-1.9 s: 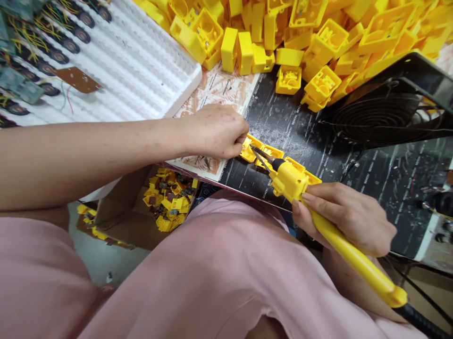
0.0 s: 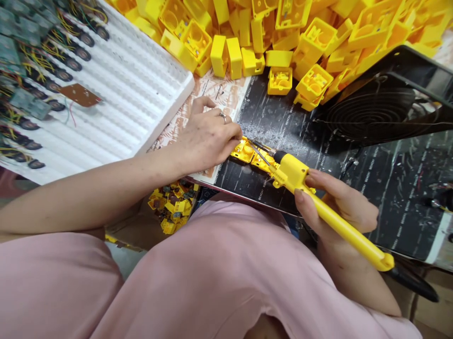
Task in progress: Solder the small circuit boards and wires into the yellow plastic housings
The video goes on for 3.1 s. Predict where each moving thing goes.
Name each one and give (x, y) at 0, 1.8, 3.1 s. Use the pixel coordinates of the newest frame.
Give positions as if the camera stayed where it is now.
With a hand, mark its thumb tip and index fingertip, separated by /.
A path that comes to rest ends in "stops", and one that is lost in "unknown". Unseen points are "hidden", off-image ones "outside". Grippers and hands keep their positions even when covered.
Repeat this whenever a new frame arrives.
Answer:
yellow soldering gun: (313, 200) (335, 188) (325, 216)
left hand: (235, 136)/(233, 143) outside/(55, 61) (245, 154)/(241, 157)
right hand: (287, 189)/(307, 170) (308, 188)/(343, 171) (302, 209)/(316, 212)

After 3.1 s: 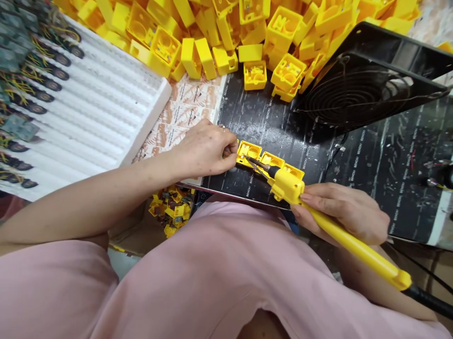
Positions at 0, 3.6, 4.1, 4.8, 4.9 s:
yellow soldering gun: (308, 207) hidden (334, 197) (362, 196) (362, 196)
small wired circuit board: hidden hidden (200, 98) (220, 119) (220, 119)
small wired circuit board: hidden hidden (212, 70) (231, 99) (231, 97)
left hand: (230, 152)/(227, 156) outside (202, 54)/(216, 68) (228, 81)/(220, 81) (229, 82)/(224, 81)

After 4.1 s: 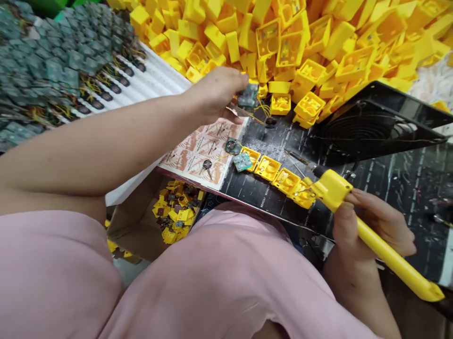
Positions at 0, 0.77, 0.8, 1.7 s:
yellow soldering gun: (348, 217) (375, 218) (375, 218) (380, 231)
small wired circuit board: (231, 115) (243, 134) stops
small wired circuit board: (248, 96) (253, 119) stops
left hand: (244, 84)/(250, 95) (255, 105)/(247, 103) (256, 105)/(250, 104) (264, 107)/(260, 110)
right hand: (330, 196)/(356, 192) (356, 205)/(383, 193) (357, 206)/(385, 195) (359, 213)/(394, 205)

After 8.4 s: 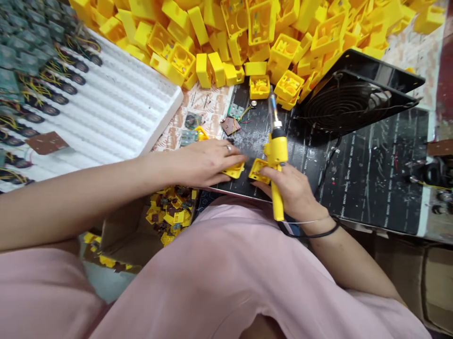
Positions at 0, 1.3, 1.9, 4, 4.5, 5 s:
yellow soldering gun: (277, 168) (380, 180) (294, 157) (305, 216) (321, 210) hidden
yellow plastic housing: (260, 170) (251, 170) stops
small wired circuit board: (230, 125) (219, 132) (229, 161) hidden hidden hidden
small wired circuit board: (236, 111) (244, 135) (251, 165) (254, 139) stops
left hand: (232, 175)/(244, 160) (243, 120)/(240, 123) (252, 142)/(249, 145) (239, 157)/(237, 160) (240, 156)/(236, 160) (245, 159)/(242, 163)
right hand: (256, 178)/(256, 172) outside/(368, 159) (258, 172)/(268, 159) (281, 206)/(296, 211) (300, 204)/(309, 203) unknown

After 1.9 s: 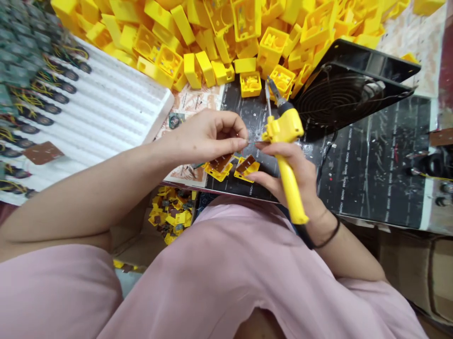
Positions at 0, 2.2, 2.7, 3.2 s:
yellow soldering gun: (285, 155) (299, 215) (314, 208) hidden
small wired circuit board: (245, 165) (248, 138) stops
left hand: (244, 142)/(241, 145) (233, 157)/(233, 160) (234, 156)/(231, 160) (238, 159)/(236, 163)
right hand: (249, 173)/(258, 159) (275, 206)/(291, 209) (294, 203)/(301, 203) unknown

